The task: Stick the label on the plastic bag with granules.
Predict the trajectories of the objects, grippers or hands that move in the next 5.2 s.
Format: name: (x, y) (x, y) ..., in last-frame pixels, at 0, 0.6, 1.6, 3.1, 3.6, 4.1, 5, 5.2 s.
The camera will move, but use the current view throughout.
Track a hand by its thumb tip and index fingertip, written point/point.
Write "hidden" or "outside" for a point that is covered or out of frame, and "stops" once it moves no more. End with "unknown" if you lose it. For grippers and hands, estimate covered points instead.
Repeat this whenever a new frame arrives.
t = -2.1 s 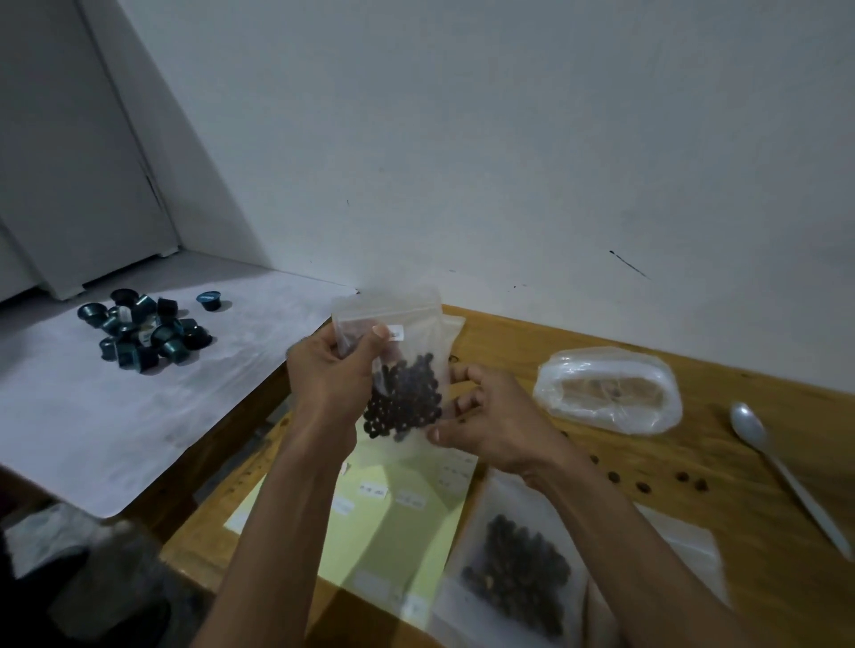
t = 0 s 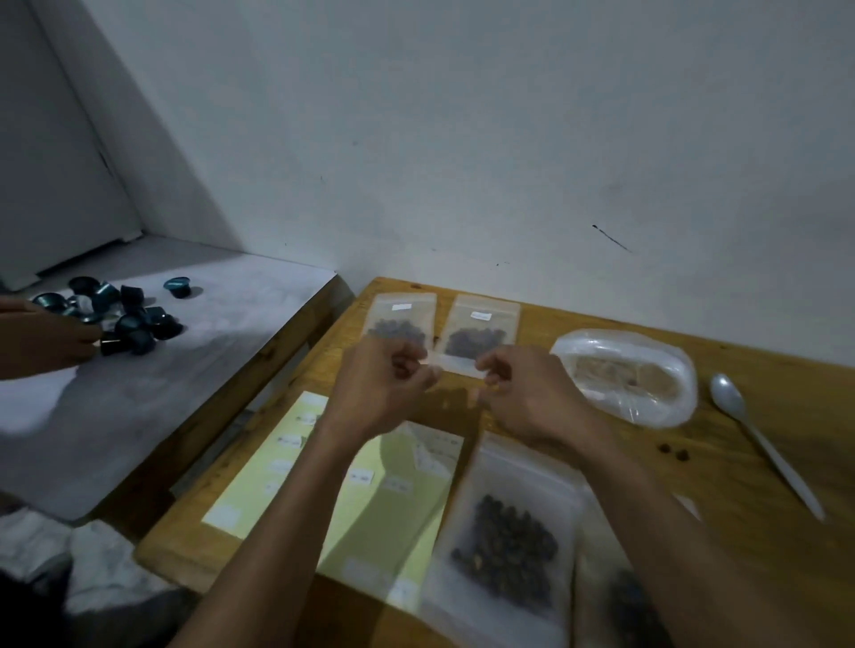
clear pouch of dark beans: (508, 541) (496, 543) (318, 471) (305, 466) (342, 421) (386, 328) (406, 318) (406, 318)
small white label: hidden hidden hidden (292, 400) (339, 366) (386, 295) (406, 296) (410, 301)
left hand: (443, 369)/(432, 359) (493, 450)/(474, 438) (263, 383)/(289, 393) (246, 381)/(275, 391) (324, 359)/(317, 350) (384, 310)/(362, 300) (413, 308)/(380, 281) (447, 358)/(423, 333)
right hand: (472, 392)/(477, 363) (527, 460)/(536, 449) (320, 378)/(336, 363) (283, 393)/(306, 406) (332, 363)/(376, 327) (394, 338)/(430, 297) (440, 320)/(450, 302) (487, 369)/(492, 354)

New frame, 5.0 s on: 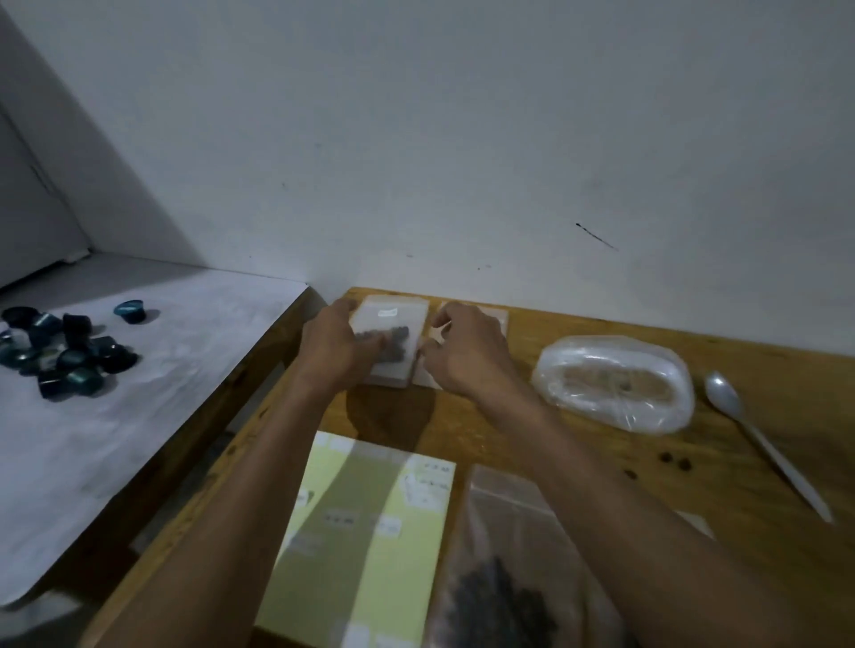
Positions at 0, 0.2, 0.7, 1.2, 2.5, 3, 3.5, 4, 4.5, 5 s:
clear pouch of dark beans: (508, 581) (508, 581) outside outside (139, 590) (290, 588) (338, 527) (432, 381) (459, 341) (474, 350)
small white label: hidden hidden hidden hidden (348, 514) (301, 446) (329, 432) (429, 330) (468, 311) (469, 321)
left hand: (396, 329)/(358, 299) (437, 385)/(408, 357) (496, 499)/(479, 500) (421, 443)/(422, 441) (85, 477)/(118, 487) (262, 438)/(297, 446) (315, 426)/(322, 411) (426, 323)/(404, 303) (461, 345)/(434, 301) (466, 350)/(447, 324)
right hand: (426, 340)/(435, 319) (481, 394)/(485, 376) (540, 509)/(544, 502) (471, 422)/(475, 394) (346, 516)/(367, 538) (305, 451)/(329, 468) (328, 430)/(377, 367) (447, 361)/(479, 313) (474, 350)/(512, 313) (492, 360)/(498, 329)

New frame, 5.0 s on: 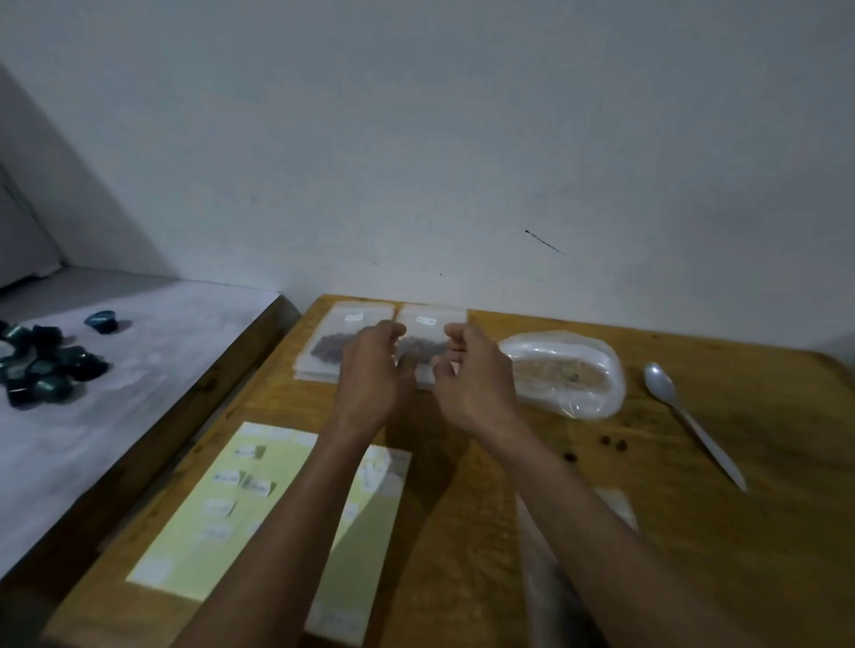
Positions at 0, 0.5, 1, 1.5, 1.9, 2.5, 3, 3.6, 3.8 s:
clear pouch of dark beans: (564, 588) (599, 618) (577, 525) (271, 501) (120, 549) (110, 547) (219, 542) (287, 513) (297, 501)
small white label: hidden hidden hidden hidden (284, 539) (259, 540) (198, 485) (273, 449) (283, 440)
left hand: (419, 348)/(402, 325) (559, 511)/(527, 530) (523, 446)/(509, 443) (193, 435)/(231, 439) outside/(50, 491) outside/(51, 492) (167, 441)/(214, 465) (266, 444)/(277, 428) (268, 437)/(278, 415)
right hand: (440, 356)/(448, 328) (609, 515)/(612, 473) (601, 431)/(601, 404) (325, 399)/(327, 410) (279, 530)/(302, 547) (271, 529)/(288, 548) (208, 469)/(229, 484) (272, 435)/(299, 395) (275, 437)/(331, 355)

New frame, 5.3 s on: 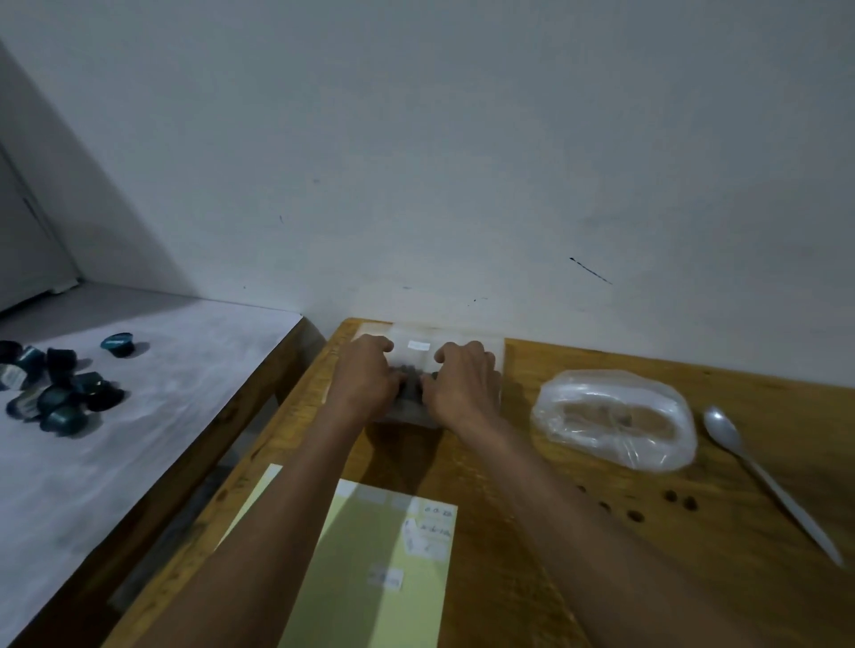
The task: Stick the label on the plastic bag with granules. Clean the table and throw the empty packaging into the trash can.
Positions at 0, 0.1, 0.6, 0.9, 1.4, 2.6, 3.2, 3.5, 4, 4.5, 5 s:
empty clear plastic packaging: (615, 420) (615, 420) (615, 420) (589, 401) (616, 383) (597, 372) stops
handful of loose coffee beans: (639, 508) (639, 508) (639, 508) (639, 508) (639, 508) (639, 508) (639, 508) (639, 508) (639, 508) (612, 517) (680, 520)
left hand: (400, 369)/(386, 337) (395, 365)/(380, 334) (512, 433)/(493, 399) (529, 477)/(515, 449) (532, 477)/(529, 467) (534, 481)/(524, 469) stops
right hand: (425, 373)/(440, 355) (415, 372)/(428, 349) (631, 465)/(623, 461) (624, 450)/(612, 409) (664, 437)/(652, 401) (691, 466)/(691, 466) (622, 503)/(617, 498) (665, 483)/(663, 497) (587, 496)/(582, 487) (585, 479)/(590, 498) (614, 469)/(621, 489)

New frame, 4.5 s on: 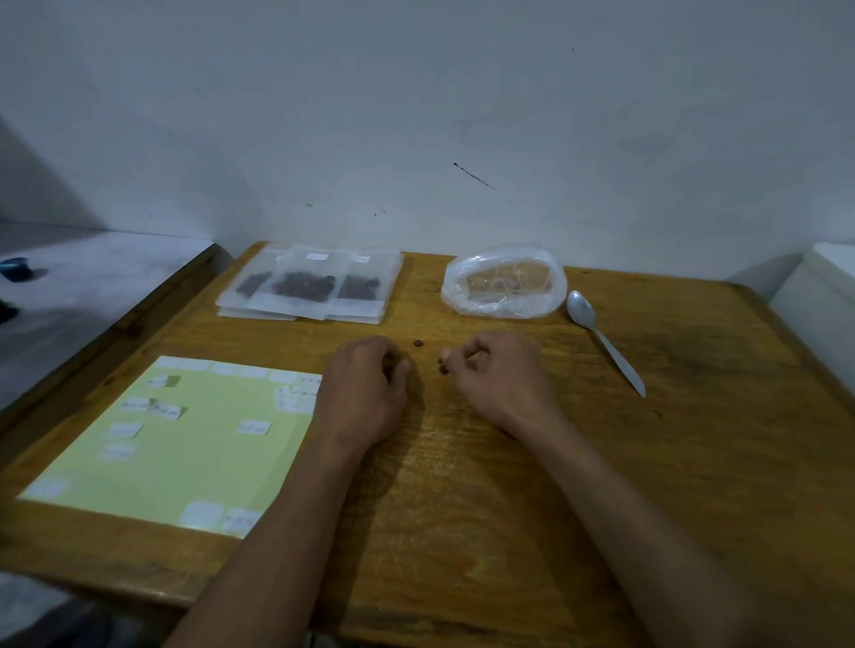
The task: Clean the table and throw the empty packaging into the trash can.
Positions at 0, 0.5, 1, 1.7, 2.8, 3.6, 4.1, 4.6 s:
handful of loose coffee beans: (452, 362) (503, 356) (463, 363) (439, 351) outside outside hidden hidden
left hand: (406, 357)/(400, 350) (408, 357)/(402, 349) (408, 357)/(402, 350) (406, 359)/(406, 356) outside outside outside (564, 354)/(558, 332)
right hand: (449, 347)/(455, 365) (475, 337)/(477, 351) (431, 353)/(439, 361) (417, 334)/(418, 336) outside outside outside (618, 365)/(619, 359)

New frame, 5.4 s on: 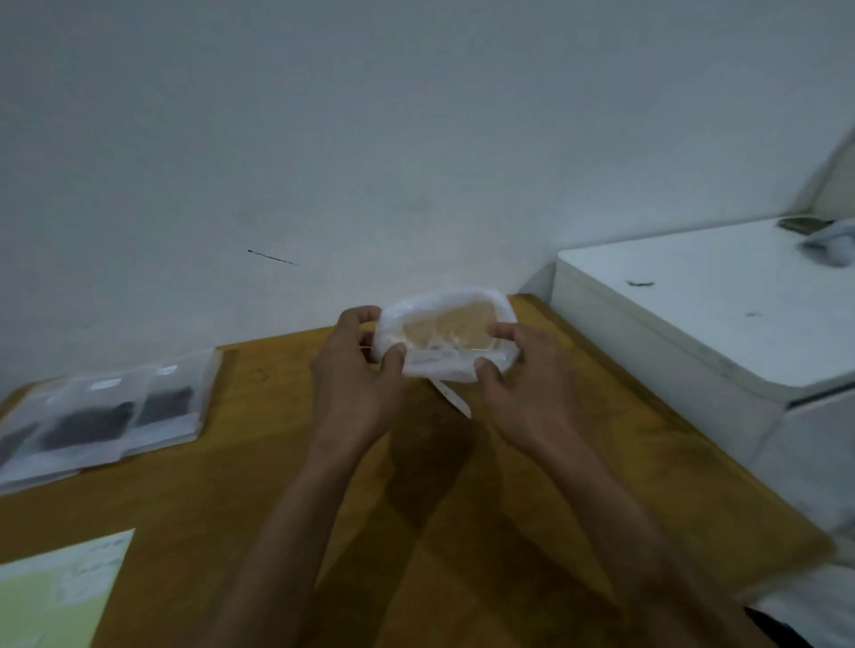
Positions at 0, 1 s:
empty clear plastic packaging: (446, 334) outside
left hand: (403, 338)/(384, 306) outside
right hand: (482, 356)/(490, 320) outside

